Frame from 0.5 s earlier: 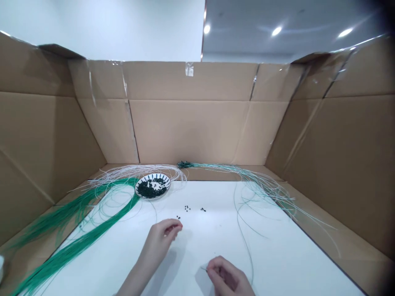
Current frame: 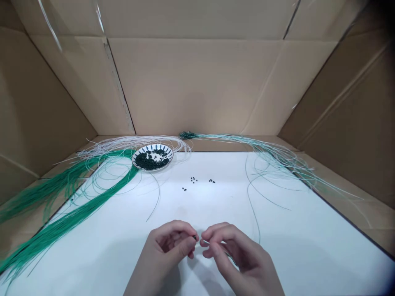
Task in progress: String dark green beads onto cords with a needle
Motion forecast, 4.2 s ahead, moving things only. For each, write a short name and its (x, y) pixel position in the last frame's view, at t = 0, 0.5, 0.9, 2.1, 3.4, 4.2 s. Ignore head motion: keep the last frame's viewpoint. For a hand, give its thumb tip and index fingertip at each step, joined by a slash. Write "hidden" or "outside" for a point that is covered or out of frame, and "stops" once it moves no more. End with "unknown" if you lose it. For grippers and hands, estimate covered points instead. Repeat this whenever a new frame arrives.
thin green and white cord: (257, 226) (247, 220) (248, 223) (246, 221) (255, 242) (262, 240)
dark green bead: (196, 238) (193, 236) (195, 241) (197, 241) (195, 252) (198, 265)
left hand: (199, 237)/(196, 238) (196, 237)/(196, 238) (193, 238)/(199, 242) (196, 238)/(199, 243) (194, 241)/(186, 225) (194, 256)/(193, 243)

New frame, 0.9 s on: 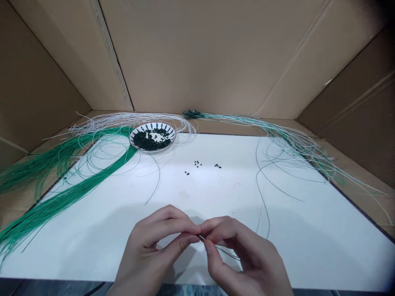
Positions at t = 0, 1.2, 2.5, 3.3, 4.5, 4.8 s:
thin green and white cord: (268, 222) (266, 219) (287, 254) (293, 250) (302, 254) (301, 254)
dark green bead: (199, 235) (201, 236) (201, 257) (203, 268) (205, 262) (206, 262)
left hand: (196, 231)/(204, 237) (201, 232)/(204, 239) (200, 243)/(190, 221) (198, 255)/(198, 243) (199, 253)/(204, 246) (199, 253)/(204, 248)

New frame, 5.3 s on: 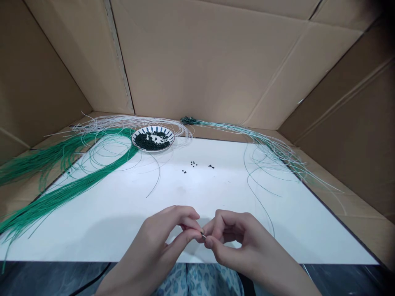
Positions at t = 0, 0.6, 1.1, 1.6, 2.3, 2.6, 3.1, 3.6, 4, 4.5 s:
thin green and white cord: (270, 219) (271, 219) (269, 219) (271, 219) (260, 206) (259, 205) (257, 204) (258, 206) (246, 202) (251, 201)
dark green bead: (202, 234) (202, 234) (201, 235) (200, 238) (194, 231) (194, 232) (192, 231) (194, 225) (195, 220) hidden
left hand: (197, 228)/(201, 222) (195, 229)/(200, 224) (195, 228)/(199, 228) (199, 232)/(198, 228) (200, 230)/(191, 222) (198, 229)/(191, 223) (197, 230)/(189, 223) (192, 222)/(187, 215) (193, 219)/(190, 219) (194, 215)/(197, 226)
right hand: (204, 244)/(218, 249) (204, 243)/(217, 250) (201, 242)/(213, 248) (199, 247)/(212, 247) (192, 239)/(209, 232) (190, 239)/(210, 234) (190, 241)/(206, 233) (183, 236)/(201, 232) (189, 223)/(201, 233) (202, 221)/(203, 225)

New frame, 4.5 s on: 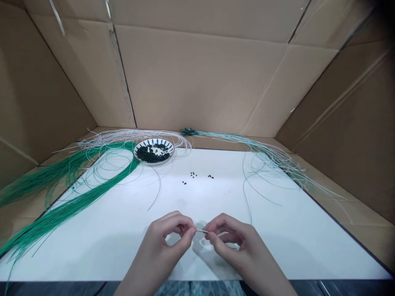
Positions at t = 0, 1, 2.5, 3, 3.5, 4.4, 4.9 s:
thin green and white cord: (249, 212) (286, 225) (259, 217) (256, 220) (255, 220) (259, 226) (242, 217)
dark green bead: hidden hidden (239, 248) (239, 257) (240, 257) (241, 261) hidden
dark green bead: hidden hidden (230, 243) (230, 250) (230, 249) (229, 255) hidden
dark green bead: hidden hidden (201, 229) (199, 237) (198, 240) (198, 239) (195, 230)
left hand: (195, 229)/(198, 240) (189, 185)/(187, 184) (203, 229)/(206, 229) (202, 239)/(204, 247) (200, 241)/(203, 252) (199, 241)/(202, 249) (200, 234)/(202, 239)
right hand: (203, 235)/(204, 239) (228, 217)/(221, 225) (207, 234)/(213, 246) (204, 240)/(207, 253) (203, 242)/(202, 255) (206, 244)/(202, 257) (196, 235)/(204, 238)

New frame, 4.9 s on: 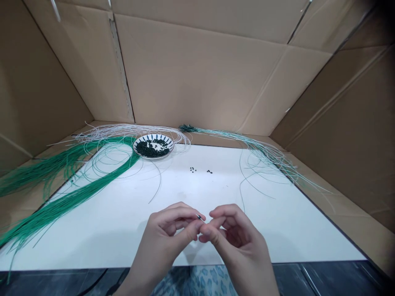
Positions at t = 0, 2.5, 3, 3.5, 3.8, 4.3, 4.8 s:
thin green and white cord: (243, 204) hidden (250, 216) stops
dark green bead: (199, 217) hidden (194, 237) (196, 234) (196, 236) (199, 233) (200, 233)
dark green bead: hidden (148, 218) (188, 231) (191, 229) (192, 231) (196, 231) (197, 233)
left hand: (203, 221)/(206, 225) (146, 217)/(138, 200) (195, 229)/(181, 206) (196, 228)/(182, 206) (194, 230)/(182, 208) (202, 229)/(188, 212) (203, 230)/(190, 213)

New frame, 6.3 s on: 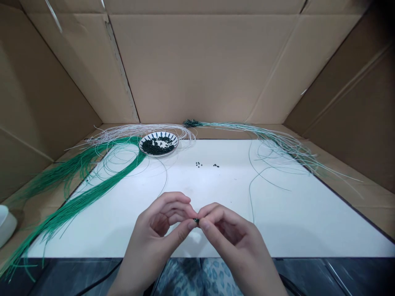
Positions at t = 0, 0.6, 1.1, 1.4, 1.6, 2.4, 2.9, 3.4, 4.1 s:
dark green bead: hidden hidden hidden hidden hidden (228, 242) (225, 238) (223, 237) (220, 235)
dark green bead: (198, 221) (201, 223) (203, 225) (203, 226) hidden hidden hidden (216, 227) (217, 233)
dark green bead: (195, 220) (199, 229) (199, 223) (199, 225) (199, 226) (202, 226) (199, 223) hidden hidden
left hand: (198, 215)/(189, 203) (198, 227)/(199, 213) (202, 229)/(199, 210) (199, 224)/(197, 212) (199, 226)/(197, 217) (199, 226)/(201, 229) (196, 221)/(196, 223) (201, 222)/(196, 222) (197, 227)/(206, 230)
right hand: (200, 215)/(202, 233) (198, 225)/(206, 244) (200, 221)/(204, 238) (200, 222)/(206, 238) (199, 224)/(206, 239) (199, 227)/(203, 233) (199, 226)/(199, 229) (203, 225)/(202, 229) (204, 229)/(203, 242)

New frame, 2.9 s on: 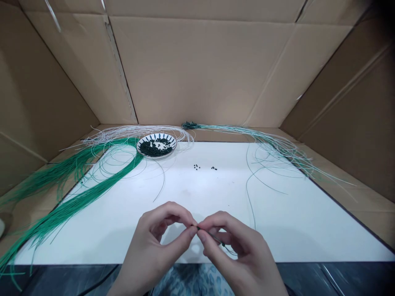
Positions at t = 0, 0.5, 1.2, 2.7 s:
dark green bead: hidden (215, 232) (216, 239) (215, 241)
dark green bead: (197, 228) hidden hidden (195, 237)
left hand: (194, 225)/(194, 228) (199, 227)/(194, 227) (196, 233)/(204, 236) (194, 237)/(195, 234)
right hand: (197, 231)/(197, 234) (201, 230)/(201, 234) (202, 235)/(201, 248) (205, 241)/(198, 251)

